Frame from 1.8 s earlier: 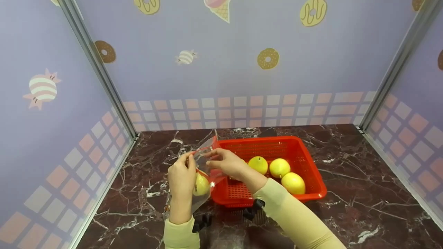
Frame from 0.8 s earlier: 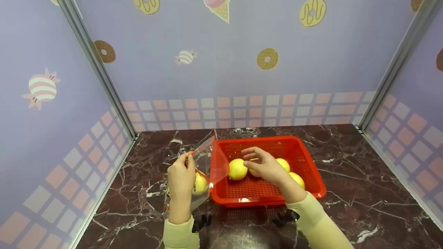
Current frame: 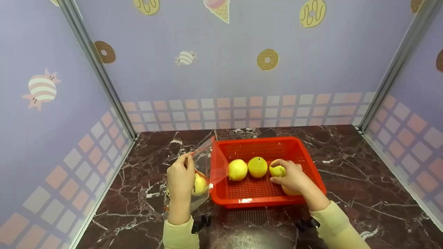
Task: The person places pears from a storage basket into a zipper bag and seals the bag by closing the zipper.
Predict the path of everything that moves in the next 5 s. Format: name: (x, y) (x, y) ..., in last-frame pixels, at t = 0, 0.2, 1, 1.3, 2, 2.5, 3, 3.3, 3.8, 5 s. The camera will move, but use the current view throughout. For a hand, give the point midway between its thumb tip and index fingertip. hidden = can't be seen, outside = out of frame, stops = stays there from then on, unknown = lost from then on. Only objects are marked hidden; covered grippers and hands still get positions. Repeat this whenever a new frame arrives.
yellow pear: (293, 184) (293, 184) (290, 184) (289, 184) (290, 184) (291, 182) (290, 179) (289, 178) (288, 174) (277, 168)
right hand: (269, 170) (272, 174) (277, 183) (278, 184) (280, 181) (281, 180) (280, 178) (279, 176) (278, 170) (268, 159)

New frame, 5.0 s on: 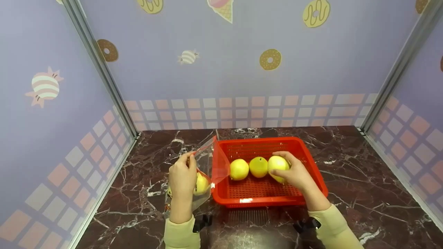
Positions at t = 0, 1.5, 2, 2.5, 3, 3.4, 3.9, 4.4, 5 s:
yellow pear: (279, 168) (256, 159) (242, 158) (225, 159) (213, 162) (208, 167) (198, 196) (198, 200) (198, 200)
right hand: (269, 160) (248, 150) (234, 148) (216, 150) (204, 155) (199, 158) (200, 155) (202, 155) (206, 156)

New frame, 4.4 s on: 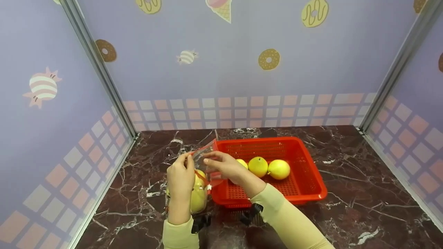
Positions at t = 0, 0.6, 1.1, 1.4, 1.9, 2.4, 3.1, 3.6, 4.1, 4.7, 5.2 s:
right hand: (201, 156) (205, 156) (217, 151) (224, 148) (234, 148) (242, 148) (259, 148) (266, 155) (269, 164) stops

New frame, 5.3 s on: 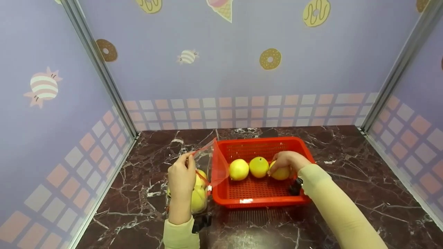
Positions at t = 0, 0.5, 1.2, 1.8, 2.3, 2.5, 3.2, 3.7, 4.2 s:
yellow pear: (280, 169) (281, 166) (278, 158) (274, 152) (270, 150) (267, 150) (254, 152) (239, 154) (224, 162)
right hand: (268, 166) (268, 162) (267, 152) (264, 144) (261, 141) (258, 141) (246, 144) (231, 147) (214, 155)

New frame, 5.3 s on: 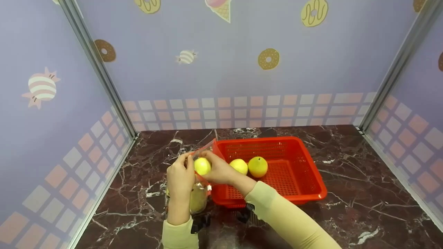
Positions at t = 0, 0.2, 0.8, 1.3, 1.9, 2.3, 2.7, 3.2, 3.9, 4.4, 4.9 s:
yellow pear: (203, 166) (197, 175) (197, 180) stops
right hand: (194, 164) (195, 162) (199, 160) (204, 159) (211, 156) (216, 153) (224, 149) (231, 146) (240, 150) (242, 157) (246, 164)

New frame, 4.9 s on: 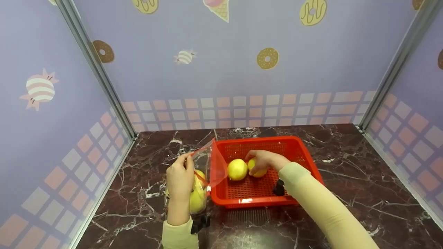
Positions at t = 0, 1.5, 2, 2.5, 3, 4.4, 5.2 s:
yellow pear: (258, 167) (258, 166) (259, 161) (257, 156) (254, 153) (236, 152) (214, 164)
right hand: (246, 164) (249, 163) (250, 159) (248, 151) (246, 146) (229, 144) (207, 156)

